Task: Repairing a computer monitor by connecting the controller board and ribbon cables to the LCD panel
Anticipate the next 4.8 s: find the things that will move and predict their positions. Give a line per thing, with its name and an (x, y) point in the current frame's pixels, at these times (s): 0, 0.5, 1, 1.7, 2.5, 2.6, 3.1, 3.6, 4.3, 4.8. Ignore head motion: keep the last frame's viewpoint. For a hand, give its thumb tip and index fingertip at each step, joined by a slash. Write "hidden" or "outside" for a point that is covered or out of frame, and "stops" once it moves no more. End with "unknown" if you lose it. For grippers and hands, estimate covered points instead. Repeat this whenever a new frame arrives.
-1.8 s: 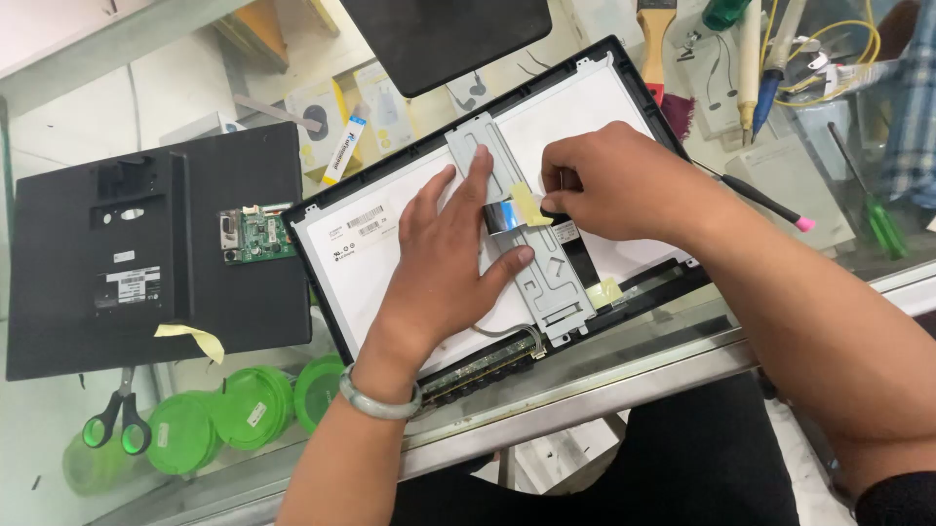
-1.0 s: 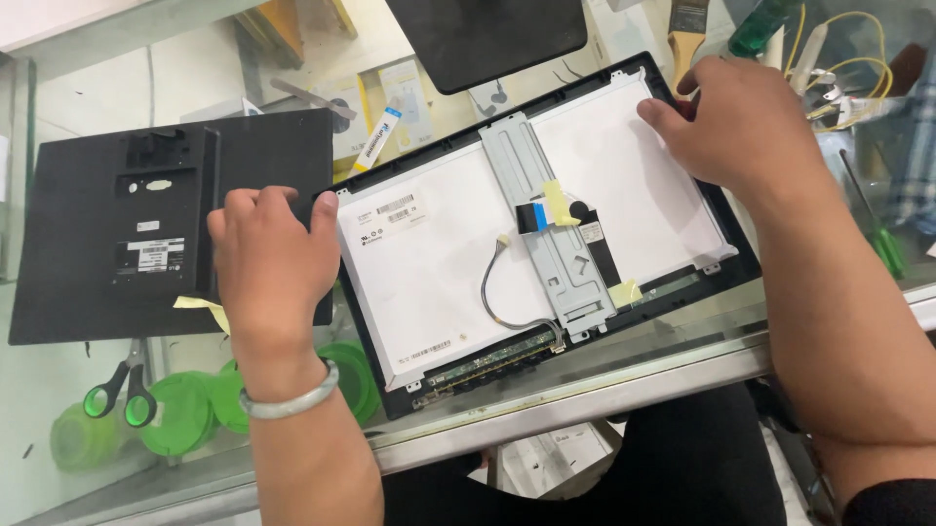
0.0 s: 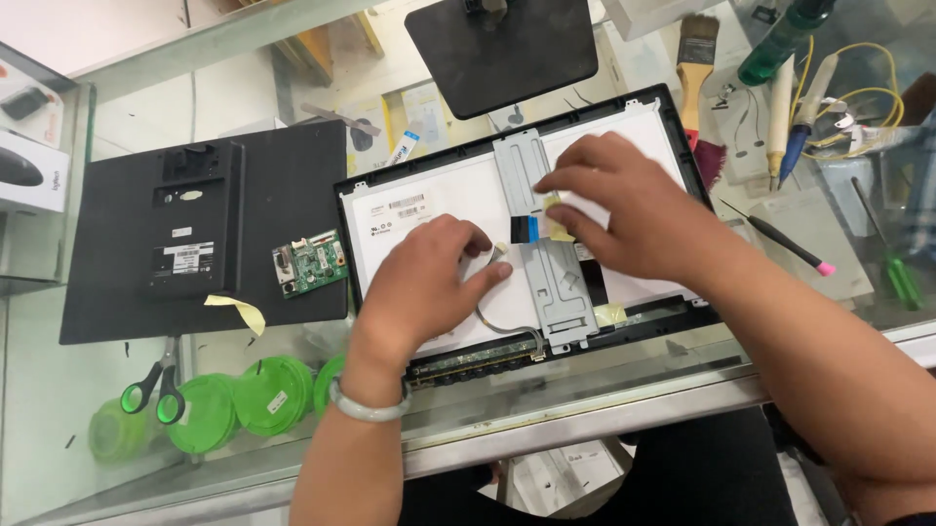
green controller board: (310, 263) (310, 263) (303, 268) (305, 274) (497, 245) (500, 246) (524, 251) (503, 224) (486, 211) (479, 210)
black ribbon cable with blue tip: (553, 228) (532, 234) (544, 227) (560, 234) (623, 259) (625, 260) (615, 257) (585, 247) (548, 237) (568, 246)
left hand: (505, 267)/(484, 256) (474, 278)/(475, 260) (345, 303)/(291, 238) (301, 286)/(284, 259) (473, 230)/(474, 220) (478, 235)/(476, 229) (495, 237)/(495, 234) (465, 220)/(471, 222) (456, 222)/(452, 221) (447, 218)/(449, 220)
right hand: (550, 214)/(537, 190) (539, 243)/(531, 219) (534, 256)/(524, 202) (537, 264)/(536, 221) (635, 206)/(611, 243) (633, 205)/(612, 244) (624, 207)/(600, 234) (614, 196)/(575, 211) (560, 234)/(546, 222) (578, 215)/(554, 227)

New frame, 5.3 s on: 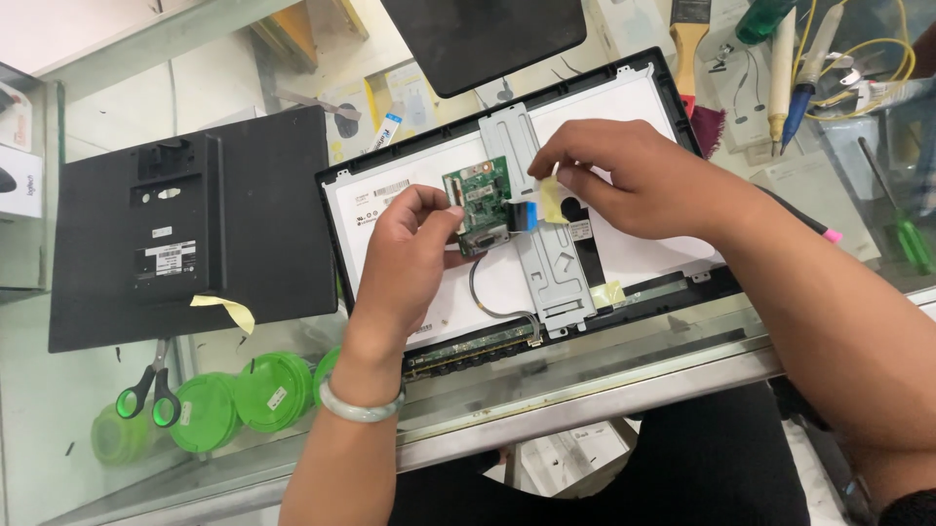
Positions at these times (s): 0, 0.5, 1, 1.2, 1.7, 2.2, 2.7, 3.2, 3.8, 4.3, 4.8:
green controller board: (483, 205) (523, 232) (521, 233) (520, 232) (523, 234) (525, 234) (528, 231) (526, 232) (524, 229) (474, 217) (520, 236)
black ribbon cable with blue tip: (559, 210) (556, 222) (587, 219) (584, 232) stops
left hand: (451, 211)/(450, 211) (497, 231)/(493, 223) (494, 237)/(494, 207) (491, 234)/(495, 209) (494, 231)/(499, 205) (493, 227)/(490, 201) (485, 231)/(487, 204) (494, 239)/(483, 205) (492, 233)/(483, 195) (437, 208)/(446, 166) (490, 212)/(498, 205)
right hand: (571, 167)/(539, 175) (541, 201)/(520, 192) (556, 236)/(573, 211) (550, 215)/(571, 210) (552, 208)/(573, 209) (551, 205)/(573, 209) (552, 205)/(571, 209) (547, 204)/(560, 207) (554, 200)/(559, 201) stops

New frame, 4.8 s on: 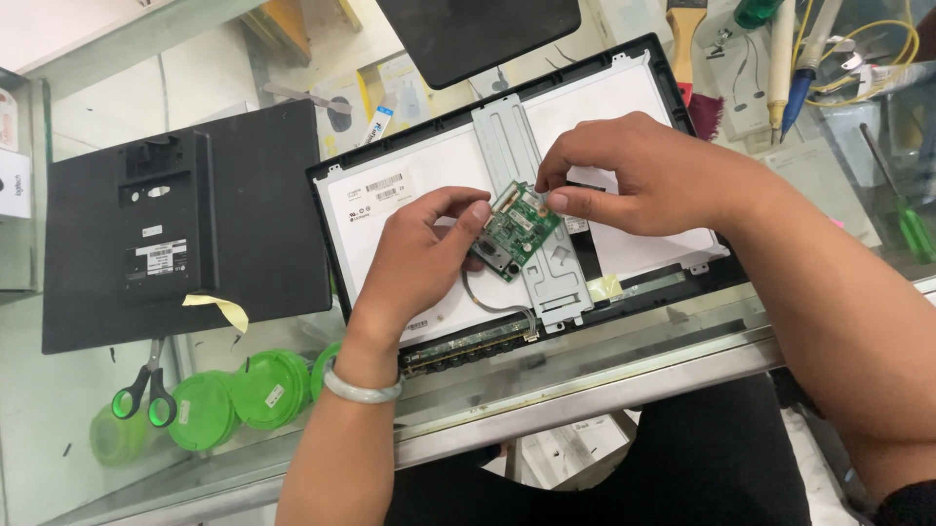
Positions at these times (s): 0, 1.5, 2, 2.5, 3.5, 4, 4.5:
green controller board: (515, 229) (495, 225) (487, 200) (499, 188) (458, 190) (496, 200) (517, 221)
black ribbon cable with blue tip: (576, 224) (574, 223) (576, 223) (581, 235) (572, 200) (577, 229) (577, 229)
left hand: (483, 206)/(492, 198) (493, 238)/(466, 177) (459, 213)/(441, 152) (464, 208)/(442, 143) (453, 206)/(428, 162) (481, 209)/(490, 196) (511, 229)/(500, 180)
right hand: (543, 192)/(549, 193) (540, 191)/(546, 193) (548, 201)/(545, 191) (548, 207)/(513, 143) (548, 219)/(515, 161) (536, 204)/(528, 171) (533, 194)/(511, 154)

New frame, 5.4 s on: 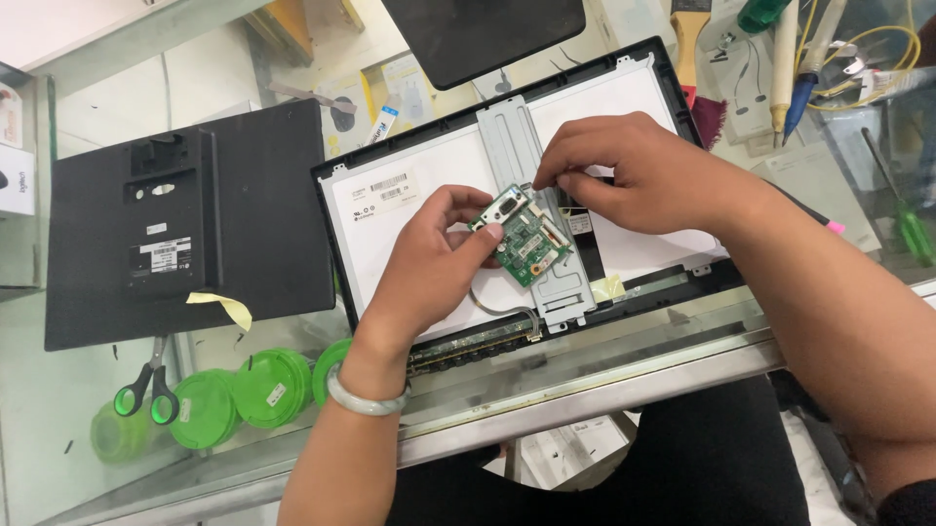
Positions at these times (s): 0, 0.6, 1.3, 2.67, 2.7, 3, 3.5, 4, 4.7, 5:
green controller board: (522, 235) (517, 210) (512, 233) (527, 230) (527, 230) (529, 228) (531, 231) (532, 227) (526, 226) (521, 225)
left hand: (497, 225)/(494, 209) (488, 222)/(473, 200) (500, 260)/(485, 226) (506, 248)/(495, 231) (506, 247)/(495, 230) (508, 244)/(498, 228) (513, 247)/(502, 231) (512, 245)/(505, 232) (510, 244)/(501, 233) (508, 246)/(497, 235)
right hand: (566, 180)/(541, 188) (563, 176)/(530, 175) (569, 177)/(549, 185) (570, 178)/(550, 186) (570, 178)/(550, 186) (569, 180)/(549, 185) (572, 180)/(547, 190) (558, 224)/(546, 213) (555, 235)/(545, 221) (558, 232)/(540, 214)

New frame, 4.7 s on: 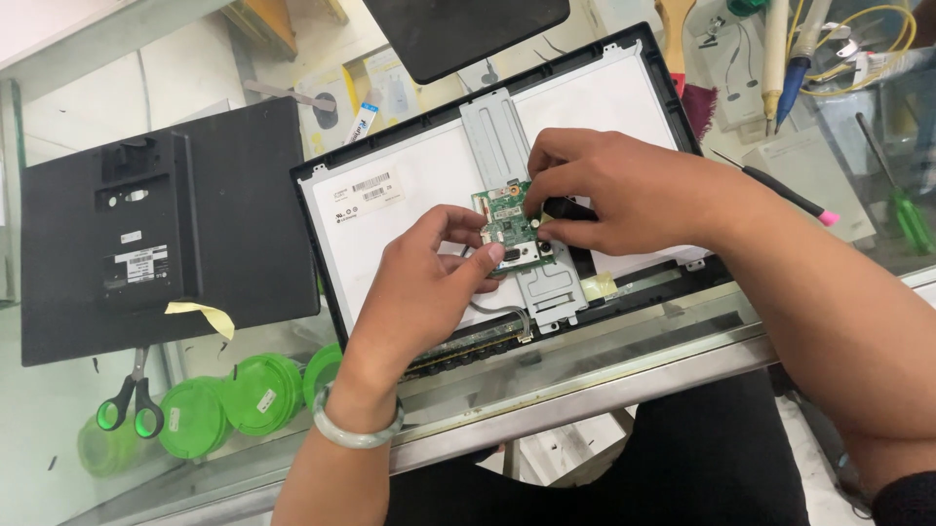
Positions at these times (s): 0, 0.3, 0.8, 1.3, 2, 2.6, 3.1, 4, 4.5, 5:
green controller board: (512, 225) (506, 224) (514, 226) (516, 229) (519, 228) (527, 233) stops
black ribbon cable with blue tip: (569, 209) (568, 208) (572, 207) (571, 205) (572, 208) (573, 219) (580, 208) (579, 204) (586, 202) (560, 218)
left hand: (495, 245)/(486, 233) (493, 247)/(482, 235) (500, 251)/(489, 240) (500, 251)/(484, 207) (497, 236)/(497, 214) (508, 236)/(506, 219) (488, 226)/(494, 200) (498, 225)/(506, 226) (488, 231)/(482, 190) (467, 219)/(473, 195)
right hand: (542, 234)/(532, 219) (545, 230)/(526, 212) (546, 230)/(531, 216) (550, 223)/(521, 195) (553, 221)/(524, 181) (560, 226)/(534, 197) (560, 224)/(536, 187) (567, 228)/(558, 194) (573, 230)/(550, 192) (573, 234)/(545, 200)

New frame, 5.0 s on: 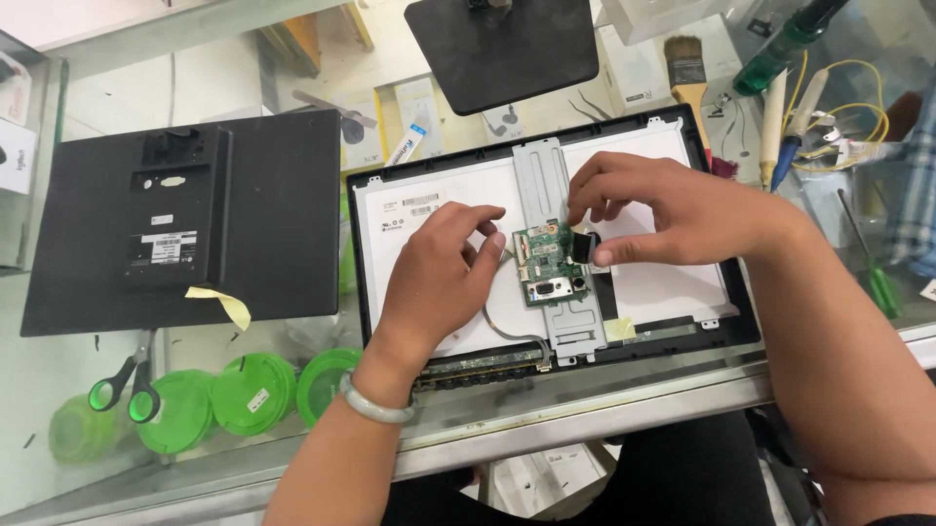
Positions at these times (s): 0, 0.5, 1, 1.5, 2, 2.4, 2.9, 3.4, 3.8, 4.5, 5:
black ribbon cable with blue tip: (584, 247) (586, 253) (598, 252) (597, 254) (583, 253) (623, 255) (614, 247) (617, 252) (601, 247) (594, 247) (593, 245)
left hand: (497, 239)/(504, 218) (502, 271)/(507, 232) (492, 259)/(498, 219) (494, 258)/(497, 220) (504, 266)/(505, 224) (506, 266)/(508, 233) (507, 265)/(509, 232) (511, 264)/(512, 230) (510, 266)/(512, 230) (510, 261)/(506, 236) (519, 258)/(508, 238)
right hand: (596, 262)/(571, 230) (592, 240)/(569, 236) (588, 234)/(591, 236) (573, 237)/(588, 244) (574, 236)/(577, 233) (619, 204)/(629, 206) (602, 203)/(601, 189) (599, 216)/(592, 220) (586, 201)/(589, 203) (606, 229)/(599, 223) (597, 224)/(596, 213)

